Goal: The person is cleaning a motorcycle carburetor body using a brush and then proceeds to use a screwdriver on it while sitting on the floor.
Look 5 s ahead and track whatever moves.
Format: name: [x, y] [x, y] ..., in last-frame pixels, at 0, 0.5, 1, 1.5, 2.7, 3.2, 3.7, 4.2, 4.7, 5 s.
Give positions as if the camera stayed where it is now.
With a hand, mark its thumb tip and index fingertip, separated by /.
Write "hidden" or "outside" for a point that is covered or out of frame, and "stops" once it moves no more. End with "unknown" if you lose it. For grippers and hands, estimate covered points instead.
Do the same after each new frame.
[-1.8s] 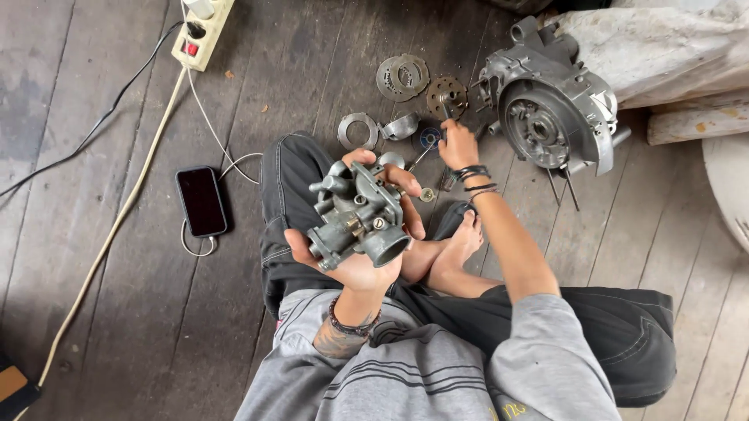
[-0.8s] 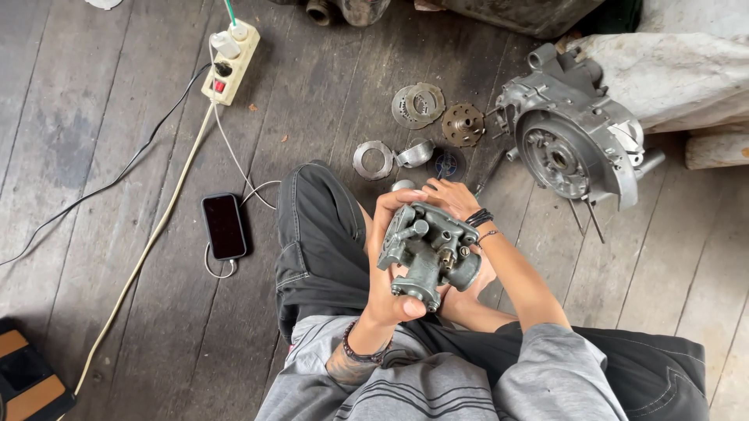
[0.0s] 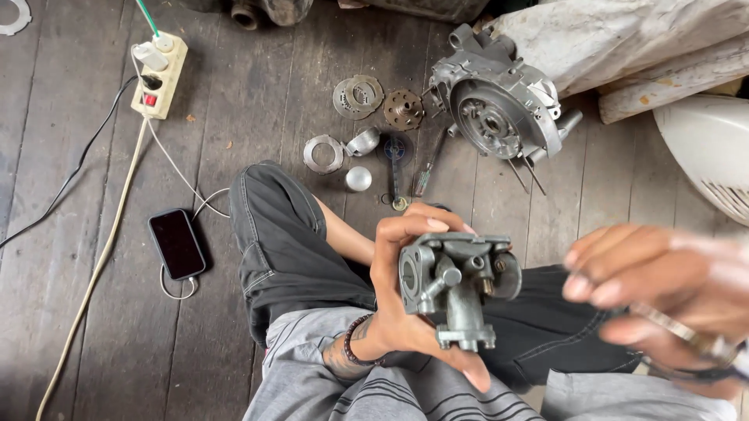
grey metal carburetor body: [456, 284] [435, 299] [447, 304] [447, 303] [456, 308] [459, 304] [457, 302] [450, 296] stops
screwdriver with blue and amber handle: [693, 338] [618, 336] [631, 331] [619, 376] [674, 345] [652, 361] [655, 373] [581, 383] [581, 388] [573, 388]
left hand: [487, 371]/[437, 226] [466, 395]/[427, 236] [473, 398]/[438, 240] [479, 387]/[437, 245] [481, 402]/[453, 249] [489, 398]/[455, 246] [485, 401]/[457, 244] [490, 389]/[446, 238] [489, 381]/[442, 236] [496, 376]/[442, 234]
right hand: [604, 325]/[613, 293] [578, 350]/[536, 317] [613, 367]/[554, 322] [561, 386]/[535, 327] [564, 337]/[586, 322] [579, 380]/[535, 329] [583, 381]/[541, 331] [526, 392]/[504, 334] [516, 382]/[498, 334] [514, 378]/[497, 329]

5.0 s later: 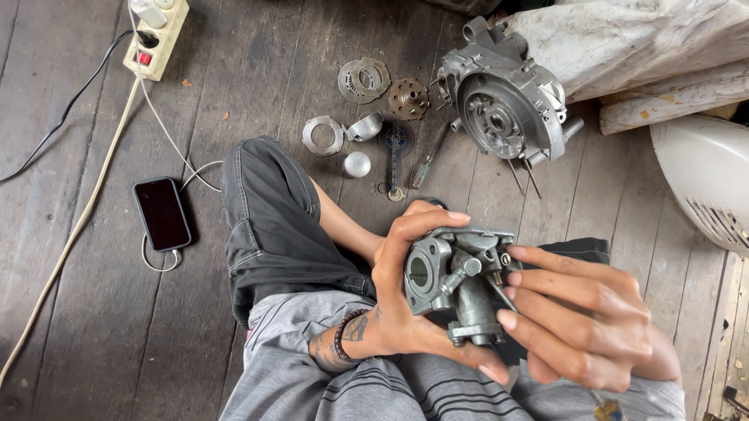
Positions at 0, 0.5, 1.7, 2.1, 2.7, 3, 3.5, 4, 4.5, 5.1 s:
grey metal carburetor body: [461, 282] [462, 279] [460, 288] [464, 289] [462, 290] [460, 292] [453, 288] [443, 281] [448, 282] [454, 285]
screwdriver with blue and amber handle: [585, 384] [594, 382] [619, 377] [609, 382] [585, 389] [588, 389] [582, 386] [585, 363] [603, 364] [619, 361]
left hand: [503, 367]/[457, 218] [505, 362]/[455, 216] [506, 377]/[456, 229] [510, 380]/[460, 232] [513, 363]/[452, 237] [509, 375]/[448, 240] [501, 383]/[436, 233] [488, 372]/[423, 221] [484, 374]/[437, 220] [493, 379]/[439, 226]
right hand: [517, 371]/[503, 320] [522, 367]/[505, 316] [530, 326]/[523, 316] [523, 347]/[514, 325] [488, 346]/[513, 316] [475, 353]/[513, 321] [502, 376]/[506, 327] [514, 368]/[499, 319] [527, 364]/[506, 313] [533, 364]/[517, 310]

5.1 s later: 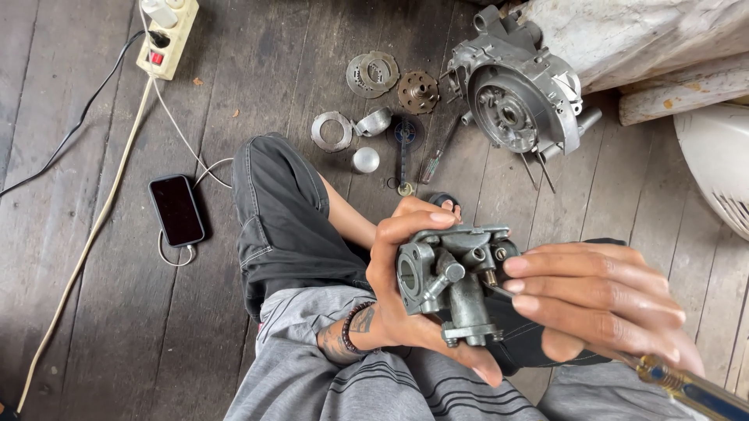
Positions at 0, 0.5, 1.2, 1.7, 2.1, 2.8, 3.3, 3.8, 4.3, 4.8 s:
grey metal carburetor body: [455, 281] [456, 287] [454, 280] [453, 282] [455, 280] [450, 284] [451, 282] [438, 275] [448, 286] [449, 277]
screwdriver with blue and amber handle: [626, 360] [592, 373] [598, 374] [585, 383] [587, 378] [580, 377] [579, 371] [574, 368] [571, 373] [584, 377]
left hand: [494, 376]/[441, 221] [490, 378]/[442, 229] [493, 375]/[437, 218] [490, 378]/[438, 219] [490, 375]/[440, 218] [495, 380]/[435, 226] [490, 377]/[435, 222] [476, 364]/[424, 215] [483, 376]/[437, 223] [481, 370]/[438, 214]
right hand: [536, 361]/[521, 306] [510, 362]/[519, 313] [516, 372]/[512, 316] [506, 372]/[510, 321] [511, 365]/[514, 317] [507, 362]/[507, 314] [507, 360]/[508, 310] [497, 356]/[498, 309] [498, 360]/[499, 315] [507, 370]/[505, 318]

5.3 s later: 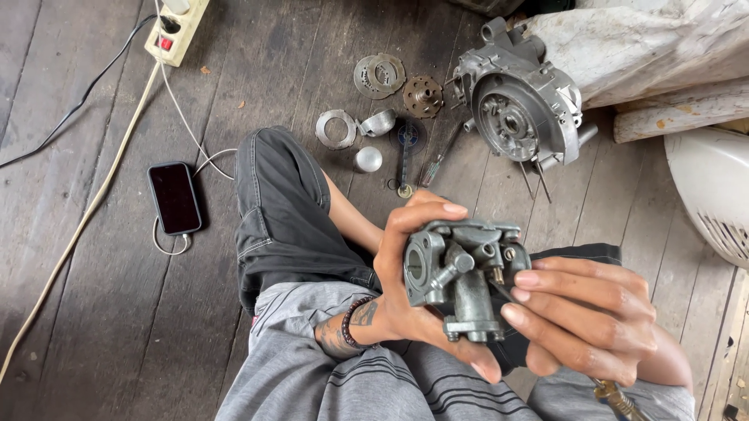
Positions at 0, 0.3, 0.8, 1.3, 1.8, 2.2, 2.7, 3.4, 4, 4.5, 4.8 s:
grey metal carburetor body: [463, 276] [459, 276] [463, 280] [460, 279] [459, 283] [463, 277] [451, 251] [449, 258] [451, 261] [451, 247] [428, 247]
screwdriver with blue and amber handle: [590, 373] [595, 373] [612, 380] [600, 381] [618, 379] [642, 323] [615, 346] [623, 260] [628, 308] [718, 225] outside
left hand: [494, 371]/[455, 213] [492, 367]/[446, 217] [497, 375]/[454, 220] [496, 373]/[451, 216] [492, 378]/[458, 221] [494, 371]/[478, 218] [473, 320]/[462, 195] [480, 325]/[458, 203] [482, 332]/[454, 203] [469, 312]/[440, 185] [423, 296]/[410, 188]
right hand: [514, 359]/[513, 313] [521, 372]/[507, 319] [534, 379]/[521, 321] [520, 375]/[509, 324] [532, 378]/[512, 319] [550, 306]/[518, 308] [515, 327]/[494, 298] [536, 278]/[509, 287] [518, 287]/[500, 291] [648, 241]/[568, 251] outside

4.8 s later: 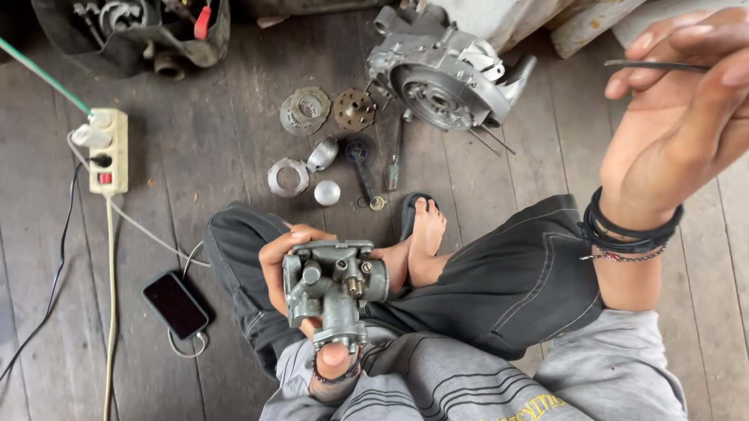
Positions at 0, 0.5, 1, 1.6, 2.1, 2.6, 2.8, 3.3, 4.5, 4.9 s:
grey metal carburetor body: [332, 290] [335, 277] [320, 269] [318, 262] [319, 260] [321, 257] [316, 248] [303, 272] [289, 273] [285, 234]
screwdriver with blue and amber handle: [712, 70] outside outside hidden hidden hidden hidden hidden hidden hidden
small dark-handled screwdriver: hidden hidden hidden outside outside outside outside [455, 200] [367, 166] [378, 152]
left hand: [328, 344]/[306, 237] [347, 328]/[311, 224] [331, 310]/[295, 221] [327, 300]/[294, 217] [327, 297]/[295, 218] [322, 296]/[295, 213] [328, 303]/[296, 207] [329, 335]/[284, 221] [220, 308]/[288, 205] [212, 265]/[278, 174]
right hand: [733, 67]/[694, 47] outside outside outside outside outside outside [481, 197]/[467, 170] [386, 167]/[378, 156] [382, 165]/[377, 159]

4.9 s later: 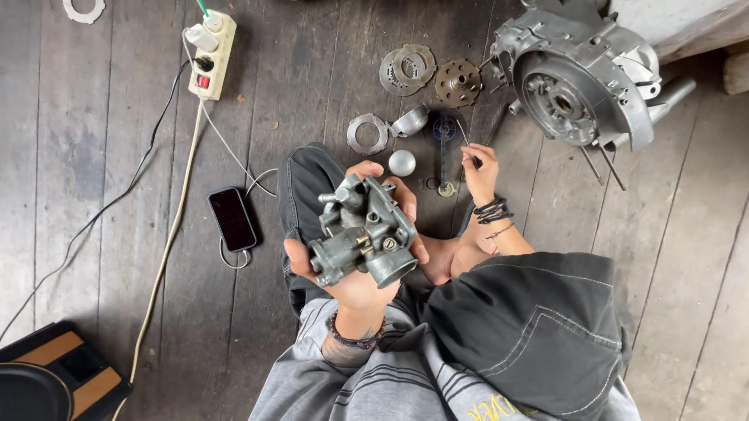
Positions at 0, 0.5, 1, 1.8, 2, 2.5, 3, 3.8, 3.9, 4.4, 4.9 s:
grey metal carburetor body: [364, 233] [412, 225] [416, 249] [427, 323] [425, 331] [435, 348] [441, 336] [432, 349] [430, 351] [434, 340] [433, 329]
small dark-handled screwdriver: [468, 145] [459, 151] [441, 164] stops
black cleaning brush: [495, 129] [495, 129] [475, 147] [588, 333] [581, 321] [585, 329] [627, 294] [654, 192] [663, 227] [578, 276] [608, 345]
left hand: [289, 247]/[373, 165] [346, 248]/[407, 168] [377, 281]/[414, 185] [416, 381]/[429, 240] [426, 396]/[429, 252] [428, 411]/[449, 268] [465, 402]/[443, 261] [401, 404]/[441, 243] [382, 390]/[446, 247] [385, 320]/[507, 243] [382, 296]/[508, 232]
right hand: [466, 157]/[462, 150] [438, 174]/[451, 163] [465, 165]/[461, 162] [543, 307]/[603, 304] [535, 297]/[593, 296] [534, 316]/[593, 281] [587, 255]/[657, 263] [615, 159]/[670, 192] [655, 194]/[670, 214] [542, 246]/[572, 252] [534, 305]/[571, 293]

